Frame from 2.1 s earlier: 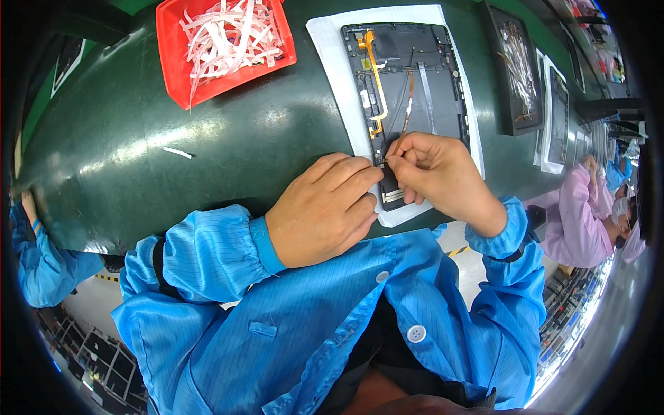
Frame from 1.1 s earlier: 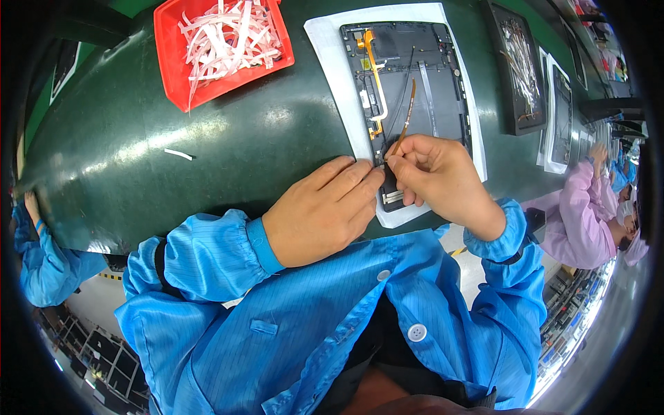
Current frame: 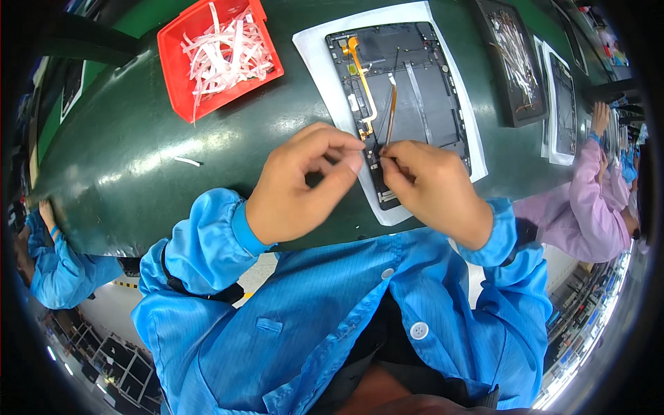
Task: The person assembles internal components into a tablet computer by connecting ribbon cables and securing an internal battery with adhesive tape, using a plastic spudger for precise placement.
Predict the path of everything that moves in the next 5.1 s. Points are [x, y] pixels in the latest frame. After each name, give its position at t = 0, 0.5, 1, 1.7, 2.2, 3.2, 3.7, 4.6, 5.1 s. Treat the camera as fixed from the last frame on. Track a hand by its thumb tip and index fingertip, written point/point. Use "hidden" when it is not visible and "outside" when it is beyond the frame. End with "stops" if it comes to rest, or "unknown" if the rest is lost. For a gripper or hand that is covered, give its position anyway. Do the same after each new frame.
thin copper ribbon cable: [391, 116] [363, 189] [373, 181] [374, 176] [363, 178] [386, 144] [383, 145] [380, 129] [381, 126]
left hand: [354, 170]/[358, 161] [356, 203]/[362, 201] [351, 203]/[367, 192] [361, 194]/[373, 178] [366, 176]/[358, 162] [375, 221]/[386, 179] [375, 221]/[381, 181] [374, 219]/[379, 178] [365, 187]/[366, 160]
right hand: [386, 168]/[387, 161] [383, 179]/[384, 158] [377, 199]/[377, 188] [285, 48]/[285, 40] [389, 174]/[382, 155] [391, 136]/[394, 124] [387, 136]/[390, 124] [389, 142]/[391, 120] [387, 136]/[392, 113]

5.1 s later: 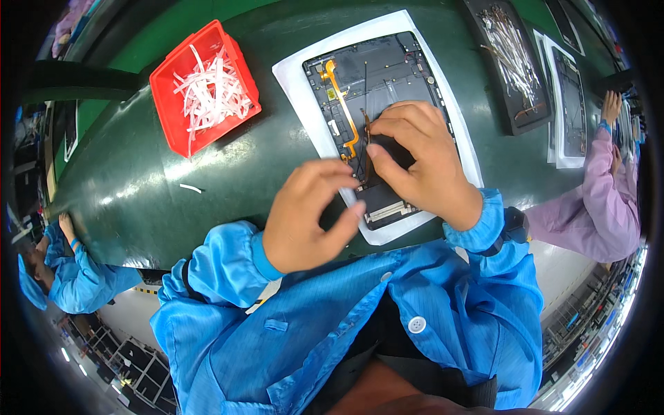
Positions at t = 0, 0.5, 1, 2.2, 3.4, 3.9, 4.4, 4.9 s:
thin copper ribbon cable: [367, 147] [360, 173] [359, 167] hidden [371, 142] [373, 137] [372, 126] [372, 130]
left hand: [354, 208]/[352, 183] [347, 171]/[356, 178] [353, 177]/[359, 174] [358, 190]/[359, 181] [369, 212]/[370, 177] [370, 214]/[374, 180] [367, 217]/[373, 183] [366, 223]/[372, 188]
right hand: [374, 156]/[377, 133] [377, 167]/[373, 155] [375, 161]/[371, 151] [242, 87]/[236, 77] [382, 133]/[380, 122] [385, 116]/[388, 105] [379, 114]/[380, 105] [377, 117]/[377, 107]

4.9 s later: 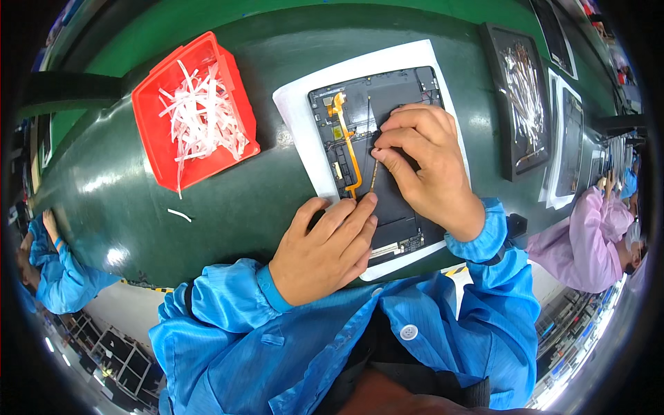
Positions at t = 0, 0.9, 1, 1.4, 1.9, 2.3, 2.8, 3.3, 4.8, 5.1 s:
flat black ribbon cable: [413, 167] [413, 167] [413, 167] [413, 167] [413, 167] [413, 201] [424, 236] [414, 249] [396, 262] [418, 248]
left hand: [357, 252]/[367, 222] [355, 245]/[362, 213] [356, 242]/[359, 214] [358, 243]/[358, 217] [372, 268]/[387, 232] [372, 254]/[380, 223] [402, 226]/[413, 222] [415, 241]/[413, 234] [396, 236]/[397, 235] [395, 235]/[395, 221]
right hand: [381, 153]/[382, 144] [382, 151]/[391, 123] [380, 173]/[391, 132] [374, 159]/[393, 115] [405, 133]/[407, 108] [409, 130]/[421, 122] [416, 247]/[422, 248] [427, 236]/[429, 236] [418, 240]/[388, 233] [412, 190]/[410, 177]

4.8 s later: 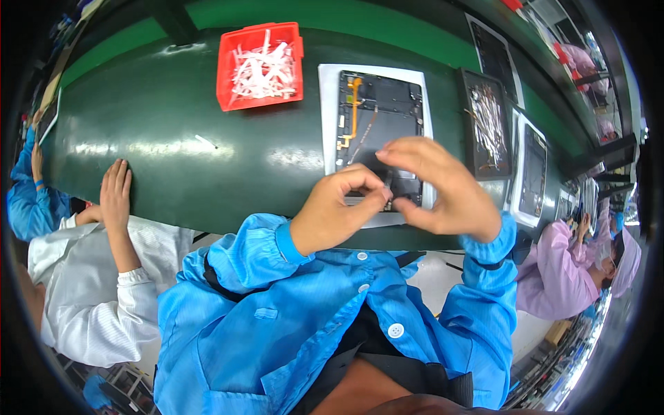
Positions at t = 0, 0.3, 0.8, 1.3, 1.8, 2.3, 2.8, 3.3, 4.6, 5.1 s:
open black tablet chassis on white sheet: [380, 135] [380, 135] [380, 135] [380, 135] [380, 135] [380, 135] [380, 135] [380, 135] [385, 142] [353, 21]
flat black ribbon cable: [389, 178] [396, 175] [388, 155] [387, 160] [389, 162] [386, 168] [387, 163] [387, 157] [397, 150] [397, 150]
left hand: [383, 198]/[384, 200] [382, 199]/[384, 180] [372, 228]/[390, 205] [372, 233]/[389, 210] [375, 231]/[389, 211] [376, 232]/[390, 211] [374, 233]/[389, 210] [376, 230]/[392, 206] [361, 125]/[351, 110] [297, 41]/[279, 5]
right hand: [403, 189]/[384, 159] [399, 159]/[399, 144] [393, 126]/[397, 120] stops

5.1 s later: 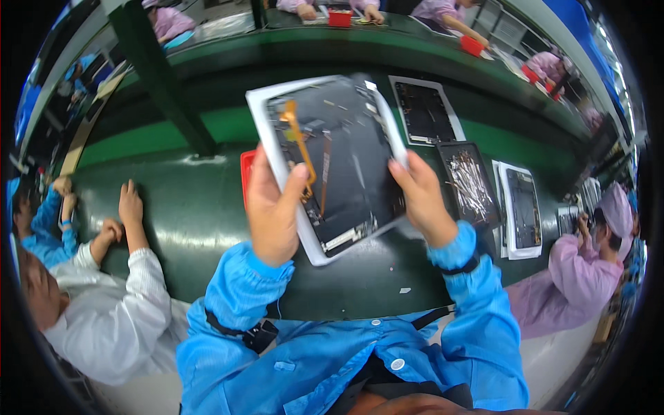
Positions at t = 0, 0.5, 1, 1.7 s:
open black tablet chassis on white sheet: [337, 163] [276, 105] stops
open black tablet chassis on white sheet: [425, 111] [425, 111] [417, 115] [403, 162]
left hand: [301, 168]/[282, 134] [345, 259]/[350, 247] [354, 262]/[360, 252] [332, 211]/[363, 215]
right hand: [389, 165]/[384, 155] [306, 98]/[320, 94] [437, 123]/[451, 131] [424, 170]/[419, 168]

